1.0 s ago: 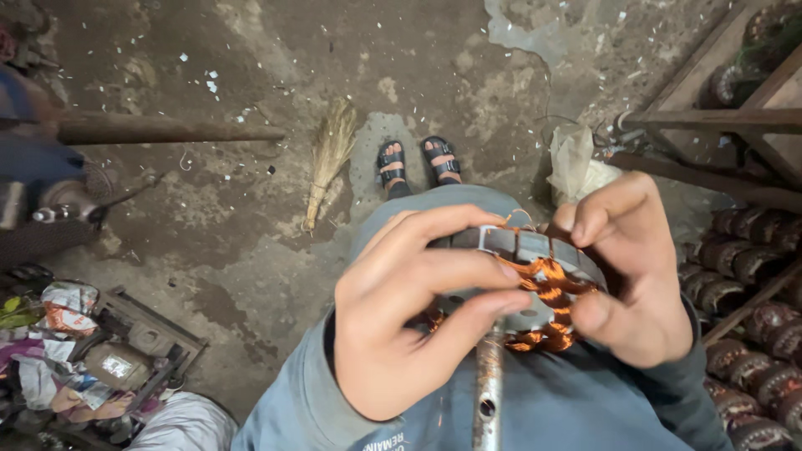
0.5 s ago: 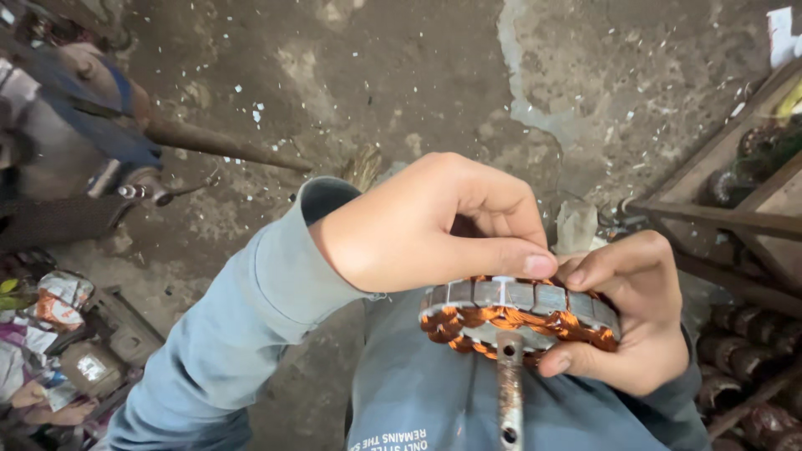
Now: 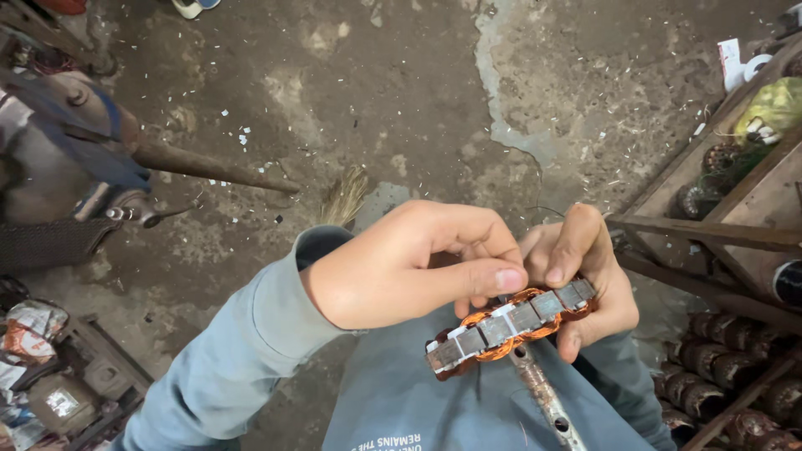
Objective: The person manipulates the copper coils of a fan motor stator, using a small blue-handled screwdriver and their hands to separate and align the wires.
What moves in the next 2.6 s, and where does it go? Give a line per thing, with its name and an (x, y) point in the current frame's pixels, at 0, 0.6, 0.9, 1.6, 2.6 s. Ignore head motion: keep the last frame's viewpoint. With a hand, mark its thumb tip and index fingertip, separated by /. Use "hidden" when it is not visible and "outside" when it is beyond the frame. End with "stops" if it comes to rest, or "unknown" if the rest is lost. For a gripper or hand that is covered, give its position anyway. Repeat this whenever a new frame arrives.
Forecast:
fan motor stator with copper coils: (511, 326) (529, 343) (521, 342) (503, 336) (484, 345)
left hand: (510, 282)/(516, 288) (514, 317)/(513, 310) (513, 299)/(503, 278) (514, 308)/(509, 298) (491, 316)/(483, 305)
right hand: (571, 352)/(563, 271) (586, 356)/(577, 284) (574, 359)/(570, 291) (539, 369)/(536, 298) (499, 386)/(508, 316)

